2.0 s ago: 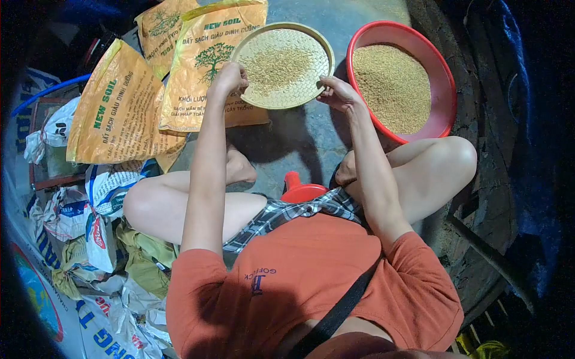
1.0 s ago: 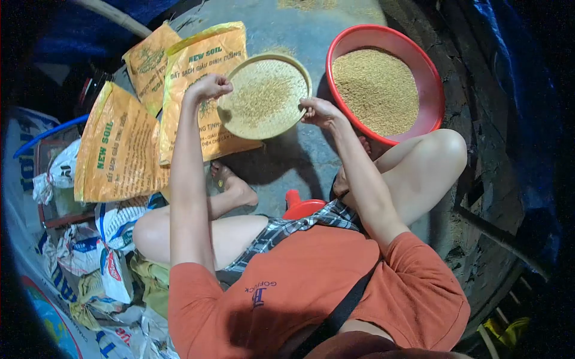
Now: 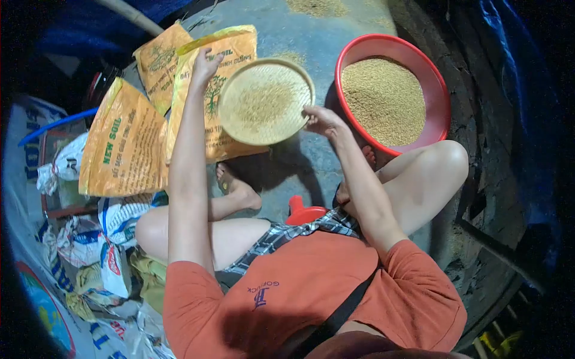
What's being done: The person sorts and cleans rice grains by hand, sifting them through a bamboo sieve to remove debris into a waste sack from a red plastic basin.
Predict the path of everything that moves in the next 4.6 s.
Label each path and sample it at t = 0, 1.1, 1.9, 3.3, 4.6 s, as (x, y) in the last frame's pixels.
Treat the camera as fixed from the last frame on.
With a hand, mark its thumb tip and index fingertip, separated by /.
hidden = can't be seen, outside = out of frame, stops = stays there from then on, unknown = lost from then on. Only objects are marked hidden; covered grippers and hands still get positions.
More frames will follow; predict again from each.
round woven bamboo sieve with rice grains: (267, 101) (264, 71) (273, 84) (273, 92) (268, 79)
left hand: (224, 57)/(211, 49) (208, 91)/(219, 89) (223, 95)/(228, 98) (224, 100)/(229, 107) (215, 90)/(223, 98)
right hand: (304, 107)/(305, 113) (317, 82)/(323, 78) (320, 89)/(324, 86) (318, 97)/(323, 96) (318, 88)/(325, 86)

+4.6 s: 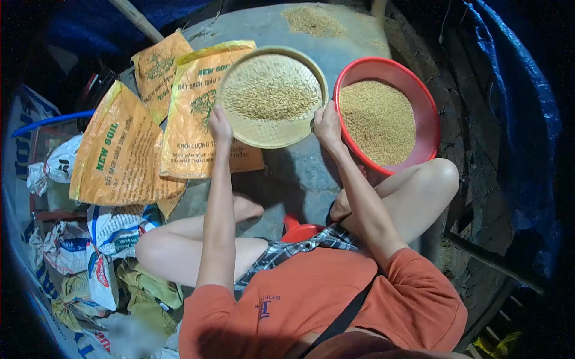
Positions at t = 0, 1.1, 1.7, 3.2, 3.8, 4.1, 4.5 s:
round woven bamboo sieve with rice grains: (272, 97) (280, 123) (283, 111) (269, 80) (268, 80) (276, 118) (268, 84)
left hand: (219, 105)/(225, 112) (234, 121)/(235, 129) (238, 104)/(239, 115) (211, 98)/(219, 99) (213, 99)/(224, 103) (230, 122)/(231, 125) (212, 105)/(218, 108)
right hand: (321, 109)/(327, 108) (318, 126)/(320, 133) (319, 122)/(321, 126) (323, 99)/(325, 96) (321, 99)/(324, 93) (316, 123)/(319, 123) (320, 104)/(323, 101)

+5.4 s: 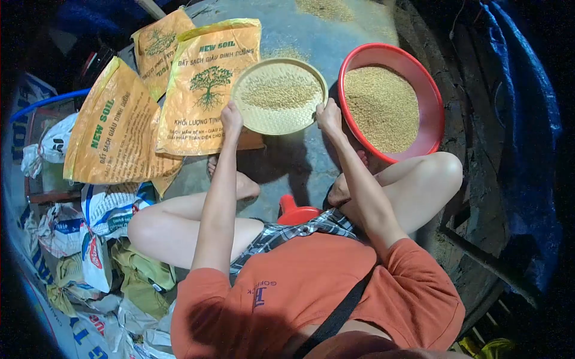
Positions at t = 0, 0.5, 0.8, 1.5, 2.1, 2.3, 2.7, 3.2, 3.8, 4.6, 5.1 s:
round woven bamboo sieve with rice grains: (279, 96) (280, 95) (274, 60) (277, 60) (285, 91) (277, 90) (277, 75) (275, 54) (275, 50) (281, 95) (280, 83)
left hand: (231, 101)/(234, 108) (230, 98)/(233, 106) (213, 78)/(222, 85) (218, 80)/(227, 84) (235, 90)/(236, 97) (229, 93)/(231, 97) (227, 85)/(232, 92) (214, 72)/(221, 78) (216, 77)/(222, 84) (234, 102)/(236, 107) (231, 78)/(225, 78)
right hand: (322, 104)/(327, 105) (323, 103)/(327, 103) (327, 85)/(333, 83) (329, 85)/(335, 83) (325, 101)/(326, 105) (318, 102)/(323, 102) (325, 90)/(331, 86) (327, 82)/(333, 75) (327, 84)/(334, 77) (320, 107)/(327, 106) (308, 108)/(307, 99)

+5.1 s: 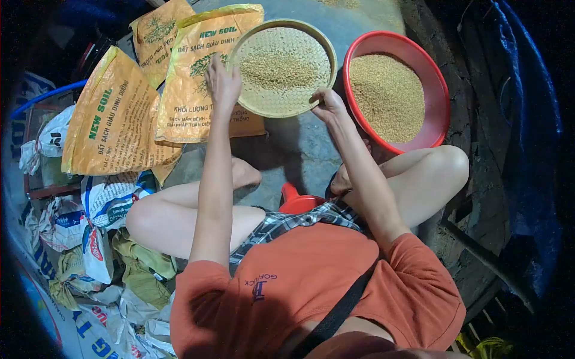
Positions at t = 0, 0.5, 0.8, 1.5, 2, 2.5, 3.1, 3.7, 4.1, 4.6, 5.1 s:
round woven bamboo sieve with rice grains: (283, 68) (285, 66) (286, 69) (280, 88) (279, 82) (275, 81) (271, 79) (274, 74) (279, 73) (262, 82) (263, 81)
left hand: (232, 63)/(226, 63) (284, 85)/(277, 82) (248, 64)/(244, 64) (275, 18)/(270, 16) (276, 55)/(281, 56) (252, 75)/(263, 75) (247, 75)/(247, 65) (238, 60)/(242, 54) (250, 85)/(257, 76) (258, 68)/(264, 59) (255, 75)/(261, 71)
right hand: (313, 95)/(312, 85) (311, 94)/(306, 80) (311, 95)/(308, 81) (304, 108)/(300, 95) (303, 105)/(297, 92) (302, 106)/(298, 91) (302, 105)/(297, 90) (304, 101)/(298, 83) (305, 100)/(300, 83) (296, 104)/(291, 90) (295, 104)/(289, 90)

